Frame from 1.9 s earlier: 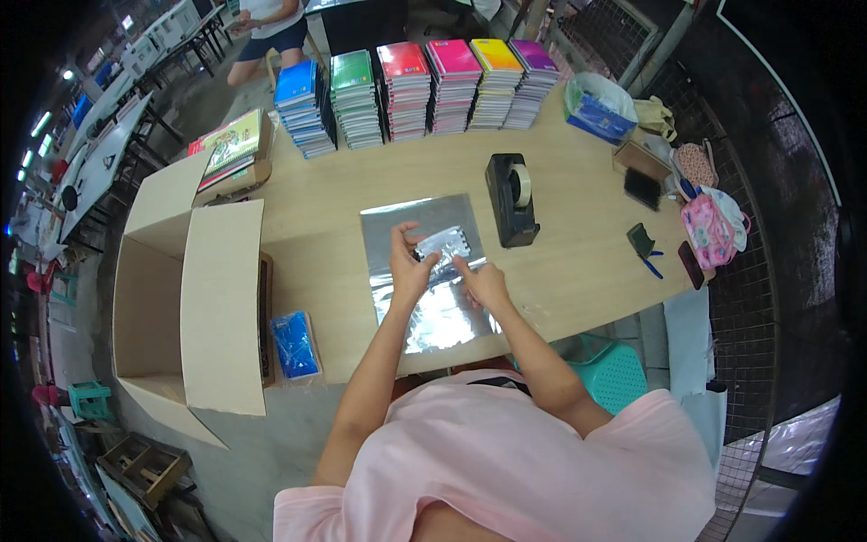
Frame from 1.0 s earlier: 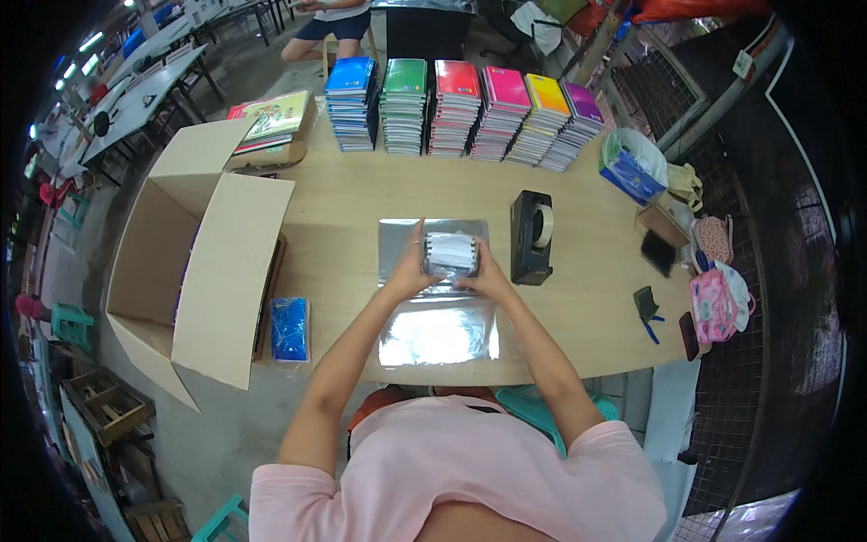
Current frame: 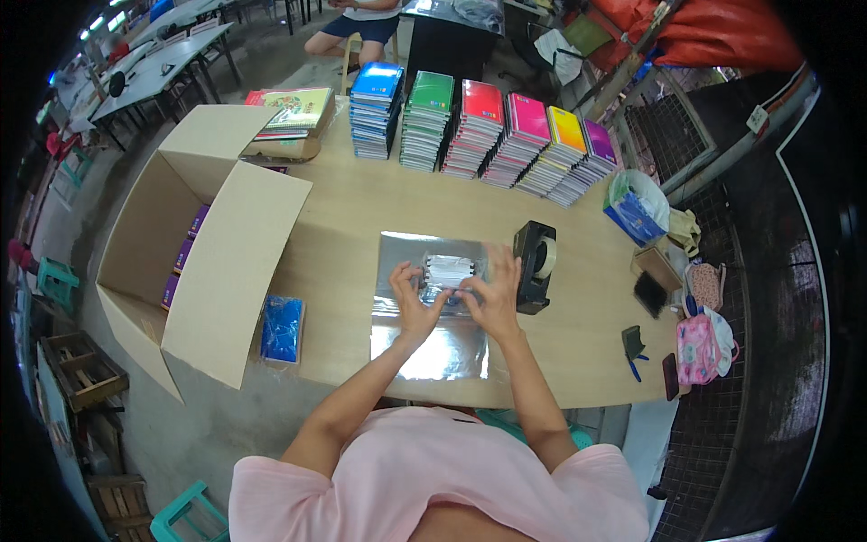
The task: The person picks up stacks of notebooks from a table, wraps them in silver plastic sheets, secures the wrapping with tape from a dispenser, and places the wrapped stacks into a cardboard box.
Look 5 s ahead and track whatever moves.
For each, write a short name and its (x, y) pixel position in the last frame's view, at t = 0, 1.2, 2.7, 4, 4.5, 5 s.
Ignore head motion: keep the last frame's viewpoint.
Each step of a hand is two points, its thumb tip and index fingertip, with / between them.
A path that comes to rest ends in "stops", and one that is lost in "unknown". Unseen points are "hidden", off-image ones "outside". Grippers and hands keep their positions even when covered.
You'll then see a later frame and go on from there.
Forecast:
left hand: (449, 292)/(419, 267) (421, 317)/(457, 287) (451, 280)/(439, 271) (426, 322)/(461, 288) (455, 280)/(448, 264) (456, 277)/(442, 263)
right hand: (457, 297)/(472, 269) (482, 272)/(478, 272) (478, 241)/(482, 217) (456, 276)/(453, 265) (451, 271)/(460, 223) (474, 246)/(475, 230)

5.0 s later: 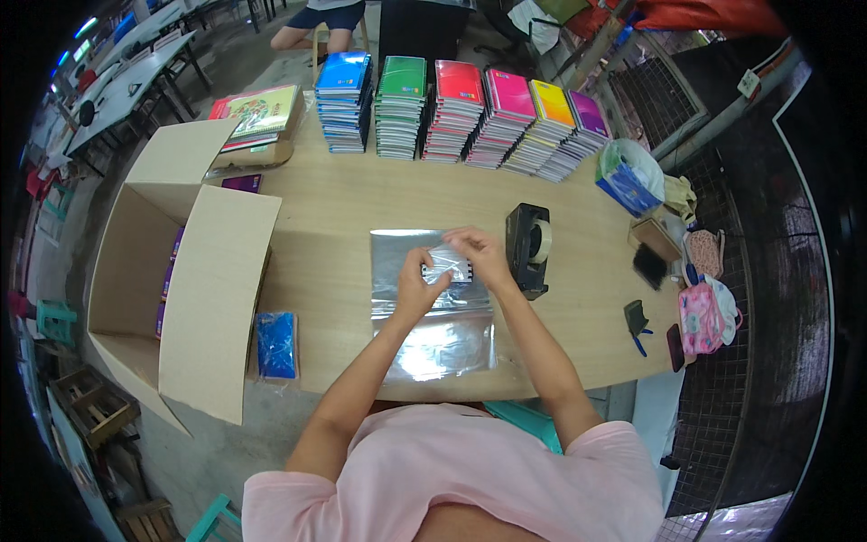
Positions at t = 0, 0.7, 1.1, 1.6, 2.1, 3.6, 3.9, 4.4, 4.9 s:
plastic-wrapped notebook bundle: (446, 266) (448, 268) (454, 268) (447, 269) (447, 275) (84, 291) (196, 295) (155, 317) hidden
left hand: (449, 273)/(433, 260) (443, 273)/(443, 261) (442, 274)/(444, 263) (442, 277)/(442, 273) (445, 279)/(433, 251) (199, 390)/(165, 364) (228, 388)/(194, 368) (193, 399)/(172, 373) (271, 331)/(254, 273)
right hand: (465, 240)/(464, 221) (453, 290)/(450, 280) (538, 271)/(536, 278) (492, 288)/(486, 297) (455, 284)/(457, 300) (150, 245)/(141, 205) (218, 284)/(226, 279) (162, 261)/(170, 236) (433, 329)/(366, 270)

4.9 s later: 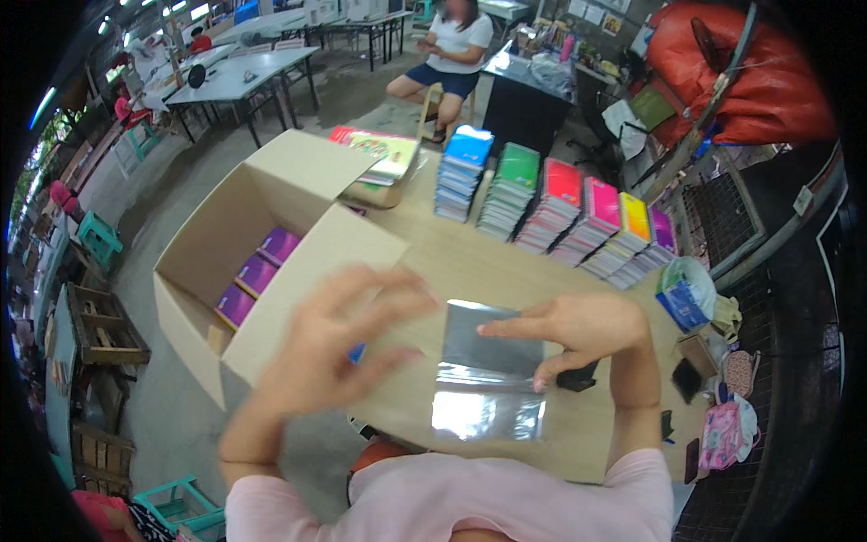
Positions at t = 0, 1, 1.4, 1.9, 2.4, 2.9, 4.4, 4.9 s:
stack of assorted colored spiral notebooks: hidden (467, 148) (469, 134) (531, 233) (553, 275) (528, 281) (498, 290) (536, 338)
left hand: (411, 348)/(419, 298) (447, 151)/(426, 137) (454, 132)/(442, 132) (526, 220)/(529, 220) (539, 248)/(554, 259) (517, 270)/(526, 270) (479, 256)/(499, 263) (524, 318)/(535, 324)
right hand: (527, 383)/(487, 325) (473, 148)/(493, 138) (485, 134)/(497, 124) (589, 216)/(601, 207) (592, 261)/(582, 245) (564, 208)/(564, 187) (537, 238)/(513, 222) (612, 240)/(624, 227)

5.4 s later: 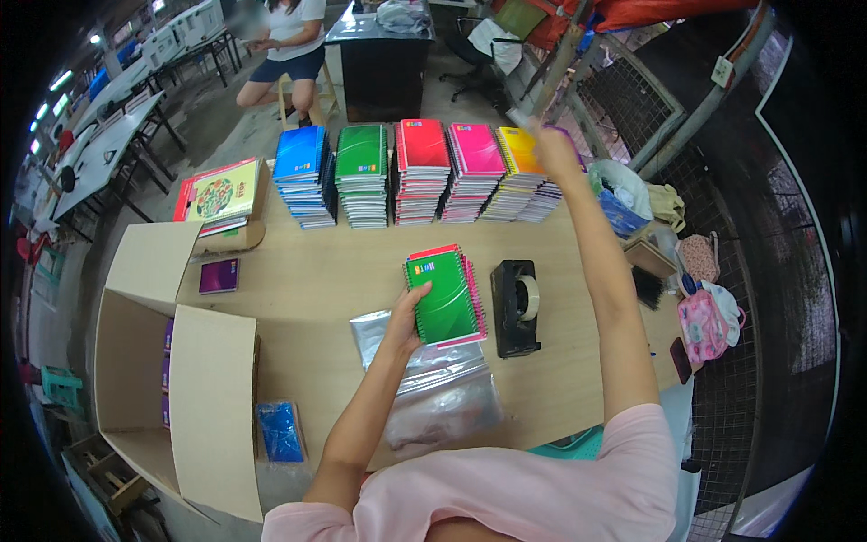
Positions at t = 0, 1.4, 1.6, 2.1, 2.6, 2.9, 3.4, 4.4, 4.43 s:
stack of assorted colored spiral notebooks: (443, 297) (463, 325) (449, 338) (488, 432) (443, 362) (421, 355) (425, 372) stops
left hand: (427, 284)/(436, 277) (441, 315)/(457, 305) (411, 354)/(450, 325) (470, 457)/(503, 431) (412, 406)/(396, 332) (430, 386)/(397, 330) (427, 383)/(410, 355) (384, 417)/(360, 354) (385, 417)/(360, 354)
right hand: (531, 145)/(535, 124) (529, 296)/(517, 287) (481, 394)/(467, 378) (509, 402)/(474, 407) (444, 391)/(455, 345) (414, 391)/(444, 331) (421, 381)/(435, 354) (398, 377)/(410, 351) (397, 377)/(409, 351)

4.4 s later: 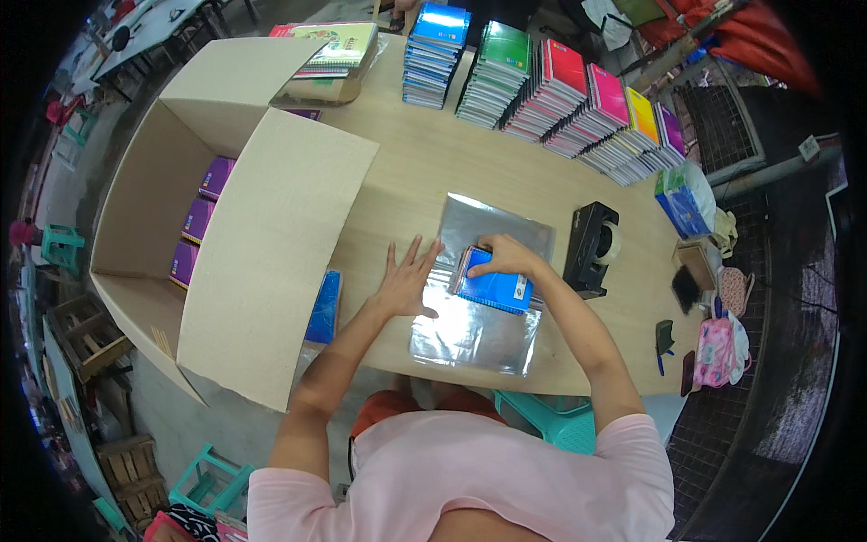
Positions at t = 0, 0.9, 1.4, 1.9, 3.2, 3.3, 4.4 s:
silvery clear plastic sheet: (484, 286) (483, 289) (491, 281) (491, 268) (490, 270) stops
left hand: (433, 316)/(437, 240) (444, 334)/(445, 333) (444, 290)/(448, 277) (501, 327)/(514, 290) (500, 319)/(512, 285) (500, 318)/(513, 286) (498, 300)/(493, 267)
right hand: (468, 277)/(482, 256) (485, 352)/(496, 337) (526, 319)/(528, 313) (540, 251)/(546, 248) (510, 244)/(505, 242) (507, 255)/(502, 251) (490, 285)/(490, 274)

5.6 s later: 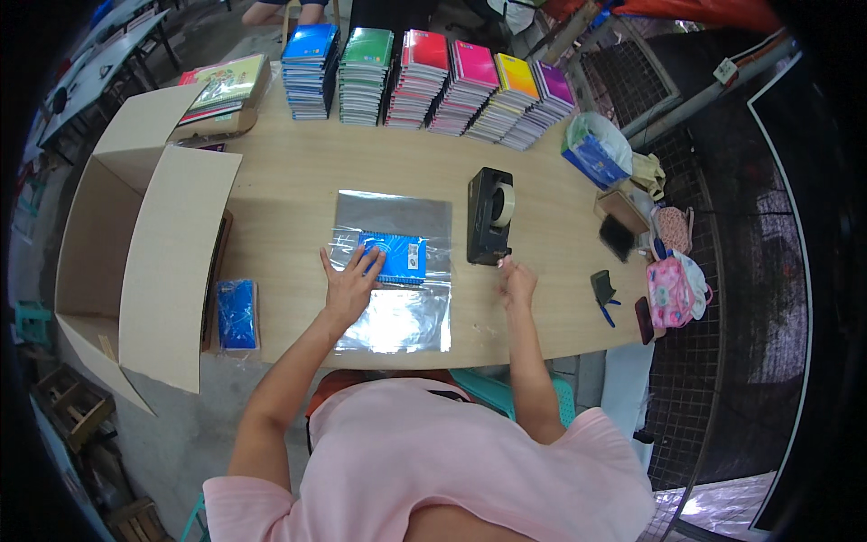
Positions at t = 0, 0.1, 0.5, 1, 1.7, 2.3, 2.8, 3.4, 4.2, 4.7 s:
stack of assorted colored spiral notebooks: (393, 257) (393, 257) (393, 257) (387, 260) (406, 251) (406, 249) (405, 251) (406, 243) stops
silvery clear plastic sheet: (393, 257) (395, 257) (396, 258) (389, 260) (408, 251) (406, 249) (405, 251) (406, 243) stops
left hand: (373, 281)/(382, 253) (375, 283)/(383, 254) (380, 280)/(387, 254) (353, 297)/(336, 280) (412, 294)/(373, 245) (380, 289)/(396, 254) (370, 286)/(419, 267) (411, 218)/(406, 181) (414, 252)/(402, 253) (404, 251)/(391, 218)
right hand: (506, 254)/(501, 261) (496, 261)/(490, 265) (394, 254)/(430, 214) (414, 268)/(442, 217) (395, 280)/(416, 233) (450, 248)/(438, 241) (413, 253)/(396, 232) (403, 254)/(420, 185) (421, 239)/(435, 183) (410, 246)/(407, 223)

